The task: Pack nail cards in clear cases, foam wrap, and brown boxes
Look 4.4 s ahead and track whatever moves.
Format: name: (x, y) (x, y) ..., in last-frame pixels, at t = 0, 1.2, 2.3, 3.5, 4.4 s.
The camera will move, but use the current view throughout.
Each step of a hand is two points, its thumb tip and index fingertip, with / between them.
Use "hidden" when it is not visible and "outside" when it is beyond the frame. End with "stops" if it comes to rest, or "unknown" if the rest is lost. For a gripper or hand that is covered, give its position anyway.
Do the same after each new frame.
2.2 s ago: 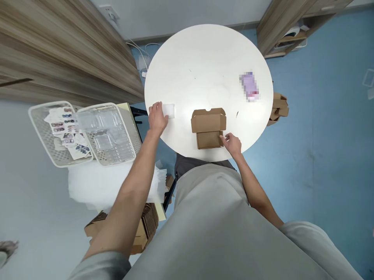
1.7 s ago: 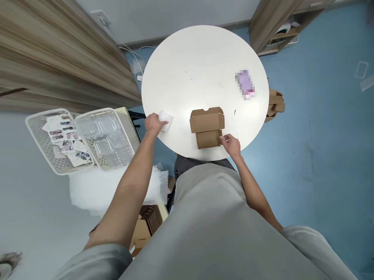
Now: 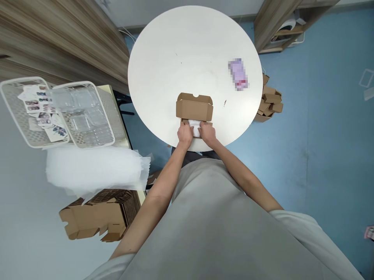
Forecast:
brown cardboard mailer box: (195, 121) (200, 124) (201, 133) (202, 136) (200, 131)
left hand: (192, 125)/(190, 124) (186, 120)/(185, 115) (187, 143)/(187, 131) (191, 150)/(191, 145) (190, 136)/(193, 140)
right hand: (200, 127)/(200, 127) (210, 121)/(213, 117) (215, 139)/(210, 129) (214, 134)/(211, 133) (211, 135)/(209, 134)

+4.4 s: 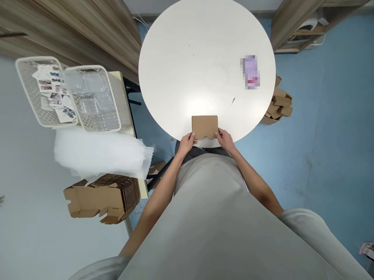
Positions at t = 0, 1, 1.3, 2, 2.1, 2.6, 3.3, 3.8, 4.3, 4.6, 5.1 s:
brown cardboard mailer box: (205, 128) (206, 130) (206, 129) (207, 129) (208, 130) (208, 132) (209, 132) (209, 132) (212, 138) (223, 133) (272, 126)
left hand: (194, 131)/(197, 136) (195, 123)/(195, 130) (195, 127)/(195, 127) (195, 131)/(195, 123) (196, 131)/(195, 122) (197, 130)/(197, 122) (200, 131)/(197, 122) (198, 130)/(198, 121) (200, 138)/(200, 133) (213, 136)/(209, 129) (262, 130)/(255, 123)
right hand: (215, 132)/(213, 132) (217, 119)/(220, 131) (217, 121)/(220, 131) (218, 128)/(218, 125) (219, 128)/(218, 126) (219, 134)/(218, 131) (218, 142)/(220, 136) (220, 137)/(220, 136) (226, 144)/(227, 144) (237, 140)/(238, 139) (285, 136)/(282, 135)

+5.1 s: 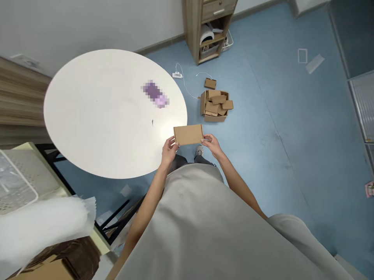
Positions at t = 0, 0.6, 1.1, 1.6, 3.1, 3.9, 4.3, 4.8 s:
brown cardboard mailer box: (188, 135) (203, 119) (215, 100) (226, 82) hidden hidden hidden hidden
left hand: (178, 143)/(175, 137) (192, 127)/(190, 123) (210, 112)/(207, 109) (219, 92)/(216, 90) (161, 133)/(162, 132) (171, 126)/(172, 126) (170, 135)/(172, 135) (146, 118)/(145, 117)
right hand: (200, 140)/(203, 137) (215, 123)/(217, 124) (228, 95)/(228, 98) (239, 78)/(239, 82) (173, 103)/(178, 105) (170, 98)/(171, 100) (164, 102)/(163, 98) (164, 105)/(161, 96)

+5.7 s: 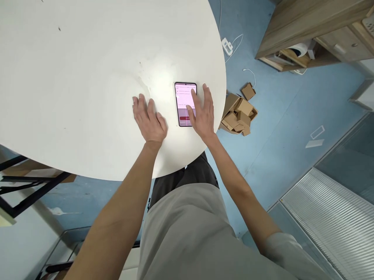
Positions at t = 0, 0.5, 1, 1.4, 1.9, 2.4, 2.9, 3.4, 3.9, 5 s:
left hand: (159, 109)/(154, 100) (160, 109)/(154, 101) (163, 111)/(152, 99) (164, 111)/(152, 99) (157, 109)/(153, 100) (164, 110)/(154, 99) (164, 111)/(152, 99) (164, 112)/(157, 98) (42, 188)/(50, 183) outside
right hand: (182, 107)/(188, 87) (183, 107)/(190, 88) (187, 120)/(192, 104) (185, 120)/(190, 104) (185, 120)/(193, 104) (182, 124)/(188, 105) (189, 129)/(194, 112) (179, 149)/(185, 134) (123, 198)/(138, 177) outside/(10, 183)

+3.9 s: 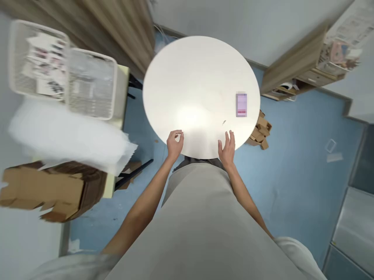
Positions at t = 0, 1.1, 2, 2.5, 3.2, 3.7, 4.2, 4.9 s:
clear hinged plastic case: hidden (81, 91) (123, 115) (153, 137) (166, 144) (159, 141) (141, 132) (155, 128)
left hand: (181, 133)/(182, 133) (98, 102)/(84, 93) (116, 113)/(112, 108) (146, 141)/(148, 125) (162, 150)/(164, 133) (155, 150)/(161, 126) (128, 135)/(150, 118) (141, 124)/(156, 124)
right hand: (219, 139)/(224, 130) (171, 132)/(176, 126) (136, 131)/(140, 117) (147, 146)/(150, 131) (161, 155)/(162, 138) (153, 153)/(158, 131) (134, 152)/(134, 121) (158, 105)/(166, 113)

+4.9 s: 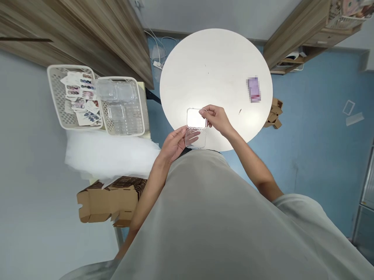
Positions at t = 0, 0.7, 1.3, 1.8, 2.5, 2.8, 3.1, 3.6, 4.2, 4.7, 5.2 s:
clear hinged plastic case: (196, 129) (197, 123) stops
white card with dark blue nails: (89, 118) (89, 118) (89, 118) (90, 118) (91, 118) (126, 117) (166, 123) (196, 129) (198, 126) (204, 129) (201, 132)
left hand: (188, 128)/(194, 126) (187, 129)/(184, 126) (134, 143)/(137, 141) unknown
right hand: (196, 109)/(200, 114) (199, 121)/(202, 124) (205, 121)/(206, 123) (156, 121)/(162, 123) (129, 133)/(134, 133) (129, 125)/(138, 125) (163, 121)/(172, 123) (203, 123)/(203, 125) (208, 120)/(206, 121) (205, 124)/(202, 127) (205, 129)/(206, 132)

